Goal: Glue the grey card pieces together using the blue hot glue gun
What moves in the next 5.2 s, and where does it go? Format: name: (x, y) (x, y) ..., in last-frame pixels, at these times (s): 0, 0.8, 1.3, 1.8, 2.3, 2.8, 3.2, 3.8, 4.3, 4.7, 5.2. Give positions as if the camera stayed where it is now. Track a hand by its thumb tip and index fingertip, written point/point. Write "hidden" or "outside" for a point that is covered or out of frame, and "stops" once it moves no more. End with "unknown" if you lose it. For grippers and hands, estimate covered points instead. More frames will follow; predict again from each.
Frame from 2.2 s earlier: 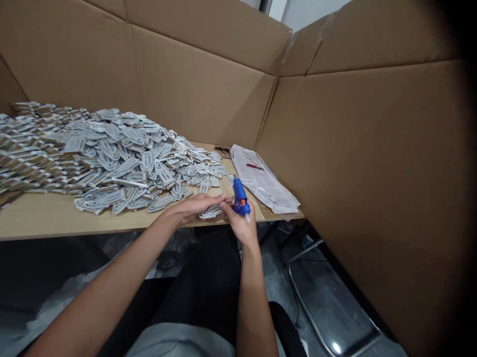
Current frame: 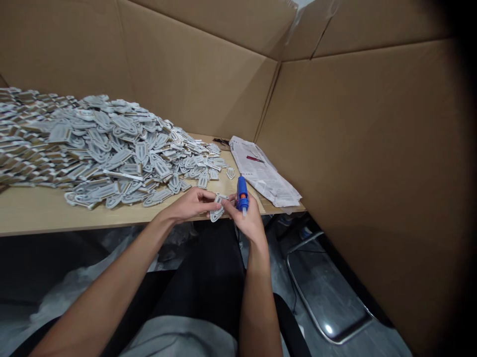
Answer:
blue hot glue gun: (242, 193) (242, 194) (241, 194) (244, 193) (241, 194) (240, 194) (247, 192) (247, 192) (257, 193) stops
grey arched card piece: (218, 208) (217, 209) (217, 210) (216, 208) (217, 208) (217, 209) (216, 210) (216, 210) (224, 195) (227, 209) (224, 206)
left hand: (223, 208)/(220, 213) (223, 209)/(215, 215) (223, 210)/(214, 215) (222, 207)/(223, 210) (222, 209)/(218, 213) (223, 209)/(221, 213) (223, 210)/(213, 216) (223, 209)/(217, 215) (217, 201)/(227, 198) (212, 219)/(233, 213) (209, 216)/(229, 211)
right hand: (223, 200)/(231, 200) (224, 201)/(230, 202) (223, 200)/(231, 202) (223, 198)/(230, 200) (221, 199)/(229, 204) (222, 195)/(231, 203) (231, 190)/(234, 194) (231, 192)/(237, 197) (240, 191)/(246, 196) stops

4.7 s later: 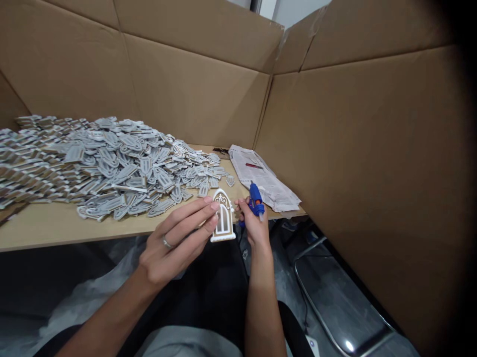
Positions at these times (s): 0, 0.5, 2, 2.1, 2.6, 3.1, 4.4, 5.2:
blue hot glue gun: (256, 200) (254, 200) (254, 212) stops
grey arched card piece: (222, 216) (219, 214) (213, 227) (213, 227) (208, 227) (205, 229) (208, 225) (209, 227)
left hand: (210, 226)/(226, 220) (207, 223)/(223, 218) (214, 228)/(216, 228) (212, 230)/(215, 229) (205, 231)/(207, 228) (203, 231)/(204, 225) (205, 235)/(206, 228) (207, 235)/(210, 229)
right hand: (240, 199)/(245, 203) (238, 198)/(244, 203) (221, 220)/(235, 218) (219, 221)/(233, 218) (213, 217)/(225, 214) (213, 216)/(228, 221) (214, 219)/(226, 219) (214, 219)/(229, 217)

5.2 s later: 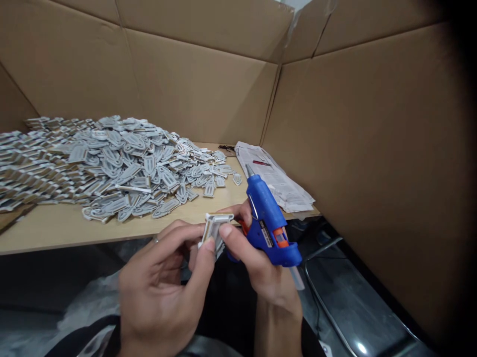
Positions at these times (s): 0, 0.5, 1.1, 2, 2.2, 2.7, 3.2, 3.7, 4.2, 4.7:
blue hot glue gun: (266, 219) (266, 220) (262, 220) (254, 214) (256, 215) (253, 215) stops
left hand: (214, 242)/(218, 237) (211, 245)/(214, 238) (211, 243)/(214, 234) (211, 243)/(212, 231) (210, 243)/(211, 233) (209, 235)/(209, 226) (206, 233)/(204, 224) (211, 238)/(210, 233) stops
right hand: (223, 226)/(239, 222) (221, 225)/(237, 221) (220, 227)/(236, 226) (219, 224)/(232, 217) (219, 224)/(233, 218) (218, 228)/(230, 217) (217, 221)/(228, 221) (212, 222)/(229, 217) (214, 223)/(229, 220) (212, 222)/(229, 223)

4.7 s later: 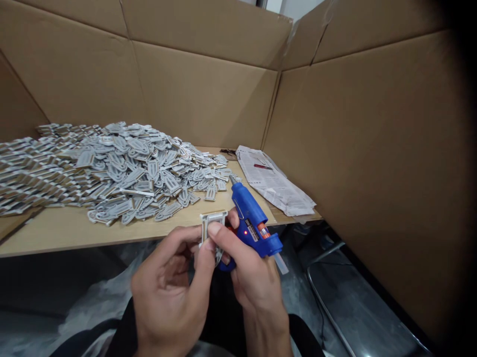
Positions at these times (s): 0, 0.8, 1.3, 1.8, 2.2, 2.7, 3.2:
grey arched card piece: (212, 235) (211, 235) (209, 235) (209, 236) (208, 238) (208, 238) (177, 211)
left hand: (211, 242)/(212, 236) (212, 242)/(212, 237) (210, 243)/(210, 238) (210, 241)/(208, 238) (210, 241)/(206, 235) (208, 240)/(205, 230) (177, 213)/(174, 209)
right hand: (213, 225)/(229, 225) (213, 224)/(226, 223) (209, 226)/(224, 223) (211, 224)/(225, 223) (211, 227)/(225, 225) (210, 225)/(226, 232) (218, 212)/(230, 226)

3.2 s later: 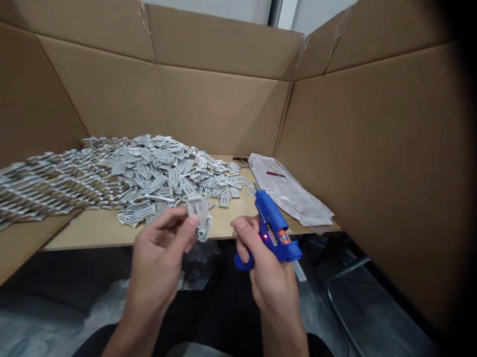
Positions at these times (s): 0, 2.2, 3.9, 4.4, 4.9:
blue hot glue gun: (273, 226) (309, 213) hidden hidden (265, 203)
grey arched card piece: hidden hidden (209, 134) (223, 124) (238, 185)
grey arched card piece: hidden hidden (199, 140) (212, 133) (216, 148)
right hand: (237, 219)/(248, 232) (289, 207)/(292, 219) unknown

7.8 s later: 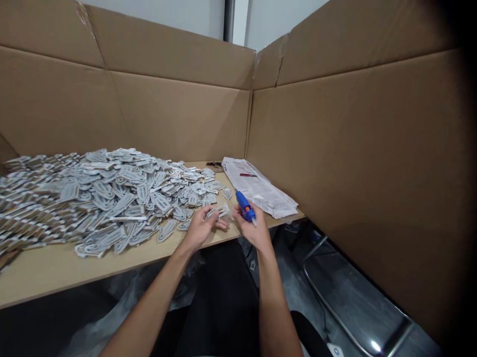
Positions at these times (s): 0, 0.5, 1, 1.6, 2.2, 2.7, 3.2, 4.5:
blue hot glue gun: (245, 207) (245, 207) (241, 207) (233, 208) (242, 208) (234, 216) (232, 216) (229, 219)
left hand: (224, 211)/(222, 210) (224, 214)/(222, 208) (229, 218)/(226, 209) (228, 214)/(226, 210) (218, 207)/(215, 213) (221, 216)/(219, 207) (219, 220)/(220, 204) unknown
right hand: (235, 212)/(236, 208) (235, 211)/(237, 208) (231, 210)/(234, 209) (226, 215)/(231, 213) (234, 211)/(236, 217) (227, 222)/(230, 228) (225, 221)/(229, 229) (218, 226)/(225, 230)

